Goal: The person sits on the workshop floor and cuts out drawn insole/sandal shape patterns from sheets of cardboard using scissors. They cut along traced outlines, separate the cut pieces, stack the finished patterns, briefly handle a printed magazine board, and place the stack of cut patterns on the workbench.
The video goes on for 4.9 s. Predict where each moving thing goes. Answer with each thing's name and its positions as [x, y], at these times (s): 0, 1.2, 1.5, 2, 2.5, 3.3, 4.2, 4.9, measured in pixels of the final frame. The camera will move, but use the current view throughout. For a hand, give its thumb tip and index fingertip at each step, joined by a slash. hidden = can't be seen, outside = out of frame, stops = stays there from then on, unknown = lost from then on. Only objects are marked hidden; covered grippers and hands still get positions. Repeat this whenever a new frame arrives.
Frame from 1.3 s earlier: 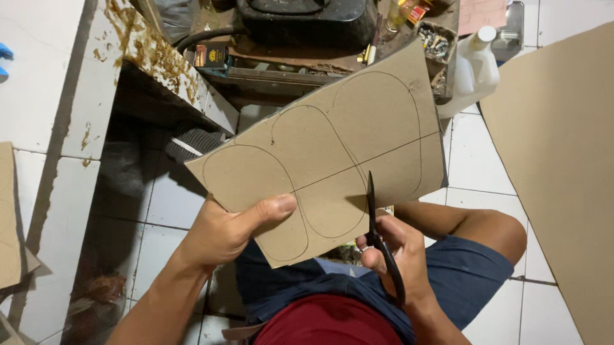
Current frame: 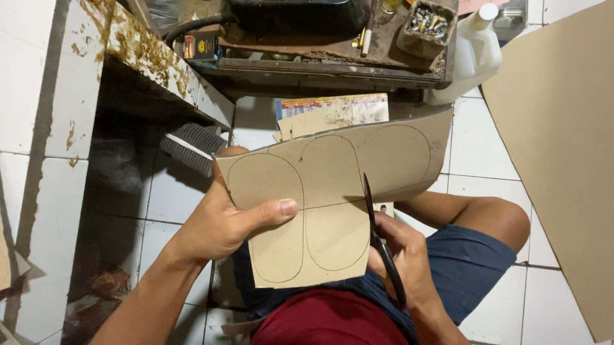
black scissors: [377, 240] [369, 226] [383, 201] [398, 219] [407, 238] [407, 260] [411, 270] [406, 274]
cardboard sheet with several insole outlines: [317, 199] [325, 194] [324, 143] stops
cardboard piece with one insole outline: hidden [369, 198] [369, 198] [343, 140] [381, 132] [382, 174] [392, 221] [392, 235]
left hand: [286, 208]/[268, 160] [316, 182]/[323, 176] [318, 183]/[314, 179] [348, 155]/[349, 151] [387, 184]/[388, 202] [381, 208]/[379, 222] [388, 224]/[393, 236] [382, 216]/[387, 224]
right hand: [359, 245]/[357, 224] [360, 224]/[360, 242] [377, 210]/[388, 213] [390, 216]/[380, 228] [406, 254]/[381, 219] [381, 261]/[384, 251] [390, 272]/[394, 254] [380, 279]/[384, 269]

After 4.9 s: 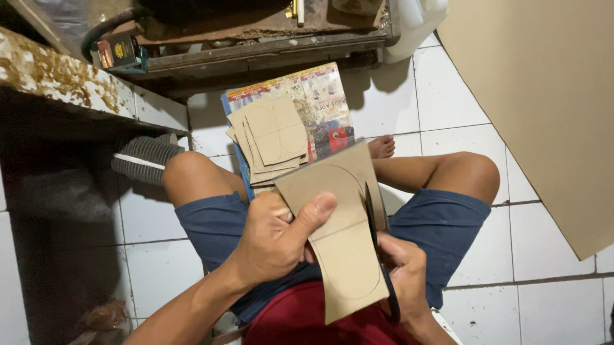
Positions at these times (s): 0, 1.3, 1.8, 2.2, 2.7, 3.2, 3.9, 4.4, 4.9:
black scissors: [379, 251] [376, 263] [368, 266] [370, 243] [367, 256] [367, 261] [360, 268] [355, 267] [356, 273]
cardboard piece with one insole outline: [338, 228] [319, 266] [297, 272] [285, 217] [281, 237] [276, 239] [269, 228] [263, 200] [270, 205]
left hand: [330, 205]/[342, 210] [325, 229]/[331, 241] [321, 241]/[323, 247] [311, 189]/[320, 194] [326, 228]/[339, 238] [319, 232]/[331, 242] [305, 236]/[312, 245] [277, 214]/[280, 223] [283, 222]/[290, 223]
right hand: [354, 263]/[358, 250] [352, 269]/[348, 250] [346, 277]/[351, 264] [351, 264]/[349, 247] [355, 277]/[345, 245] [357, 282]/[345, 255] [357, 293]/[338, 258] [348, 291]/[337, 263] [348, 305]/[336, 270]

